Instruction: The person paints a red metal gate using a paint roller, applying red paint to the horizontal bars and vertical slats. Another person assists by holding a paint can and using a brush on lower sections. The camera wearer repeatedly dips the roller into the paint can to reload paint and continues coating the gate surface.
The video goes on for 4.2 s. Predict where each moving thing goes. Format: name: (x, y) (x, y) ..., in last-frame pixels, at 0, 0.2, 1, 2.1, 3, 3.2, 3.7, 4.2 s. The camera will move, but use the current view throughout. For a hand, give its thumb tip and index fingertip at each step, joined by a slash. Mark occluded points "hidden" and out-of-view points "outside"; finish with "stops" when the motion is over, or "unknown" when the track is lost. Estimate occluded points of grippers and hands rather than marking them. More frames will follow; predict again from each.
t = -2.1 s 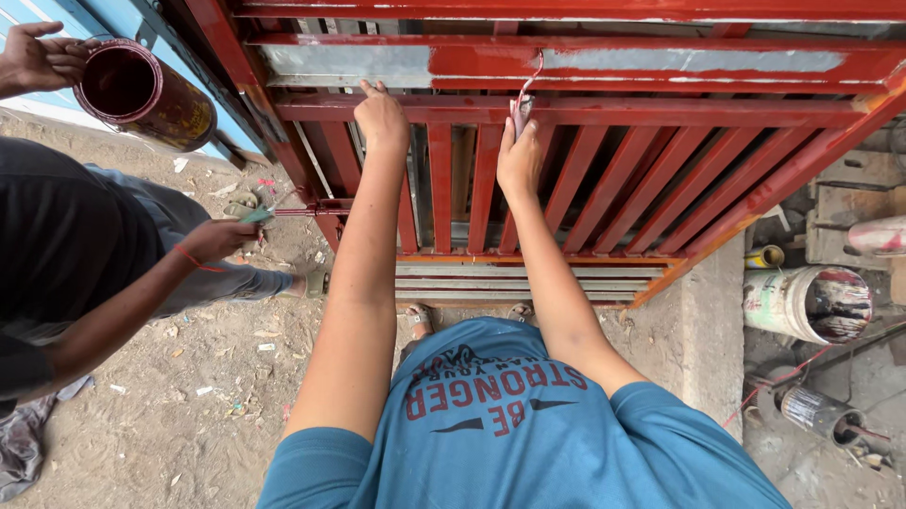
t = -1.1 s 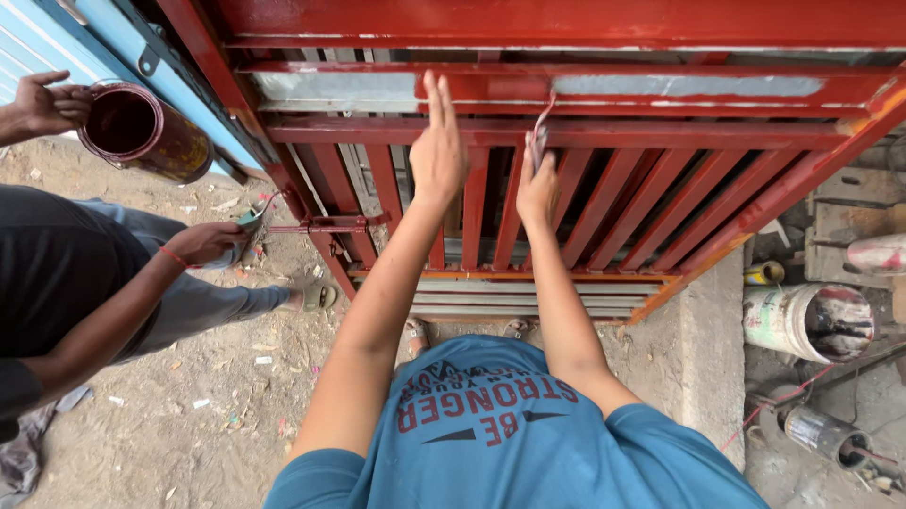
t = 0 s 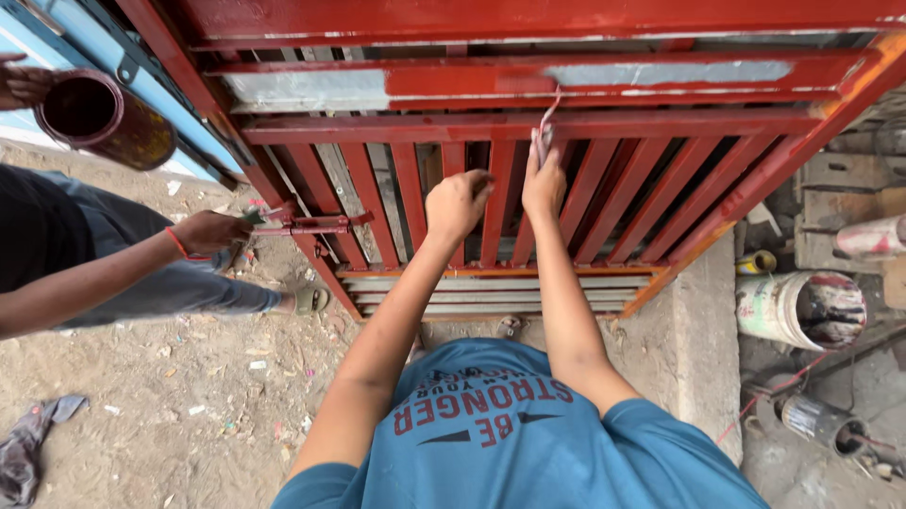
small red paint roller with paint-stained handle: (544, 127) (548, 122) (567, 122) (603, 113) (560, 209) (507, 196) (437, 211) (412, 228)
left hand: (493, 182)/(490, 176) (527, 168)/(515, 151) (584, 131)/(561, 145) (619, 117)/(594, 127) (359, 309)/(345, 298) (332, 322)/(314, 320) (275, 296)/(285, 293) (305, 323)/(304, 317)
right hand: (531, 136)/(544, 145) (536, 133)/(545, 142) (555, 146)/(567, 149) (599, 130)/(599, 148) (560, 225)/(555, 237) (514, 213)/(510, 228) (451, 233)/(449, 241) (422, 252)/(424, 258)

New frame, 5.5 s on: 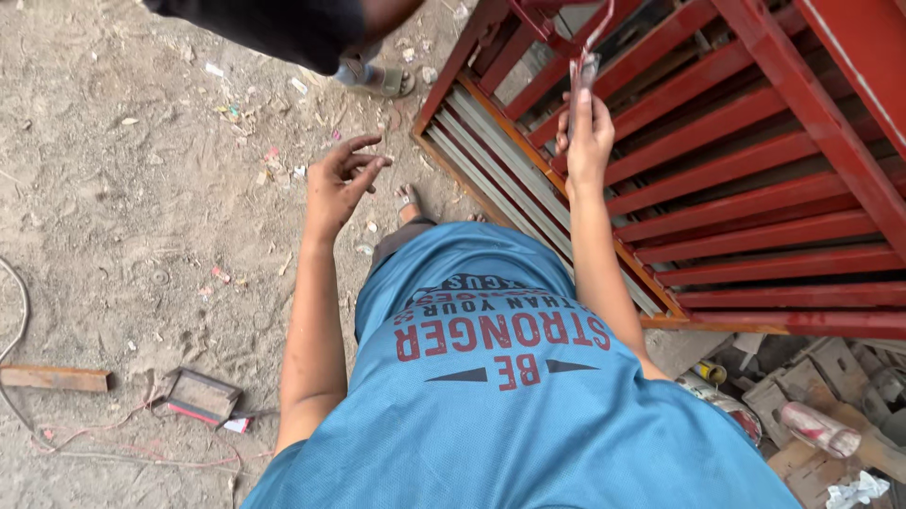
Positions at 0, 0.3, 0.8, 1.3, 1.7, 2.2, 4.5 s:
small red paint roller with paint-stained handle: (585, 64) (575, 43) outside outside outside outside hidden
left hand: (380, 164)/(375, 138) (355, 137)/(347, 112) (307, 104)/(318, 96) (279, 69)/(295, 59) (340, 15)/(352, 10) (326, 27)/(337, 21) (197, 114)/(210, 110)
right hand: (585, 94)/(566, 97) (572, 75)/(560, 77) (544, 40)/(545, 31) (533, 2)/outside (528, 11)/(529, 5) (545, 20)/(546, 14) unknown

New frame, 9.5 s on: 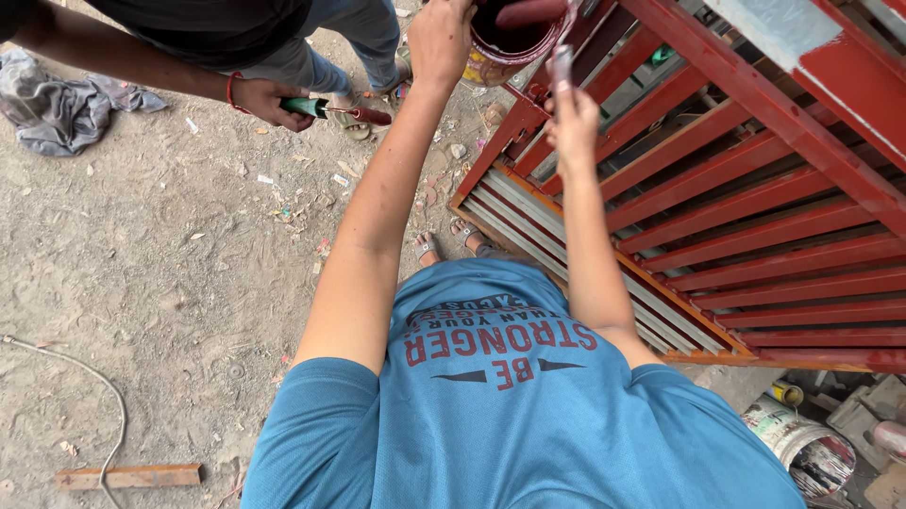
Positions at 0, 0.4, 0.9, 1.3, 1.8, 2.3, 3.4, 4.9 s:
small red paint roller with paint-stained handle: (561, 54) (587, 36) (598, 17) (622, 22) (560, 52) (576, 27) (540, 49) (566, 46)
red and yellow paint can: hidden (510, 28) (513, 29) (505, 31) (494, 36) (499, 33) (488, 30) (483, 32)
right hand: (563, 73)/(554, 76) (588, 55)/(573, 60) (597, 37)/(583, 38) (608, 47)/(601, 45) (560, 67)/(547, 76) (578, 43)/(565, 43) (547, 66)/(536, 72) (560, 66)/(575, 57)

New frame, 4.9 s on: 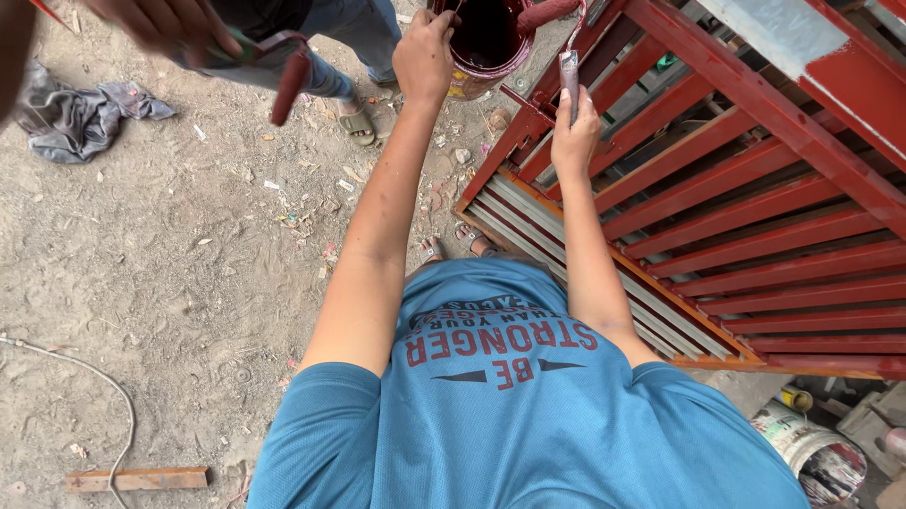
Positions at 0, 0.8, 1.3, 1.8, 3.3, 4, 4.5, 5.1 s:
small red paint roller with paint-stained handle: (569, 55) (588, 59) (593, 48) (570, 53) (534, 63) (563, 39) (586, 70) (677, 120)
red and yellow paint can: (486, 42) (499, 39) (496, 42) (490, 41) (469, 40) (459, 44) (426, 6) (410, 33)
left hand: (451, 19)/(457, 8) (466, 21)/(471, 10) (462, 23)/(468, 13) (457, 29)/(462, 18) (426, 25)/(433, 14) (418, 29)/(424, 18) (447, 39)/(431, 2) (523, 99)/(505, 108)
right hand: (562, 76)/(578, 65) (582, 85)/(594, 75) (589, 75)/(594, 66) (568, 82)/(591, 66) (540, 74)/(525, 92) (563, 50)/(545, 61) (599, 100)/(573, 100) (665, 162)/(650, 147)

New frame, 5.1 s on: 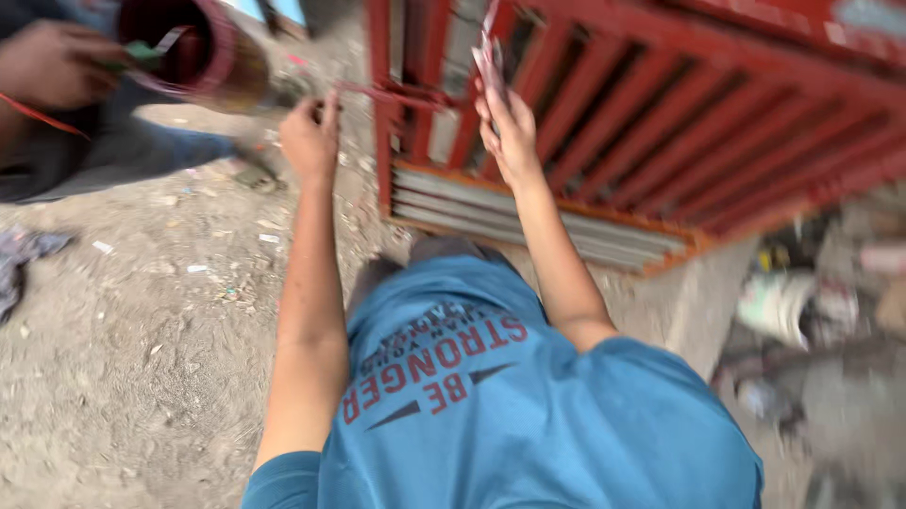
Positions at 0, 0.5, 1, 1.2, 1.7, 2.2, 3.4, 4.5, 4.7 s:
small red paint roller with paint-stained handle: (487, 51) (695, 189) (750, 247) (800, 254) (842, 248) (847, 224) (840, 78) (875, 92) (892, 101)
left hand: (339, 91)/(331, 106) (446, 153)/(436, 151) (544, 188)/(544, 180) (606, 184)/(607, 168) (668, 196)/(666, 174) (744, 157)/(740, 101) (726, 146)/(744, 108) (733, 141)/(773, 91) (737, 142)/(780, 92)
right hand: (494, 96)/(479, 87) (673, 223)/(658, 206) (726, 276)/(722, 266) (776, 283)/(769, 271) (824, 282)/(818, 267) (831, 258)/(817, 247) (828, 96)/(842, 84) (862, 114)/(866, 106) (879, 117)/(892, 107)

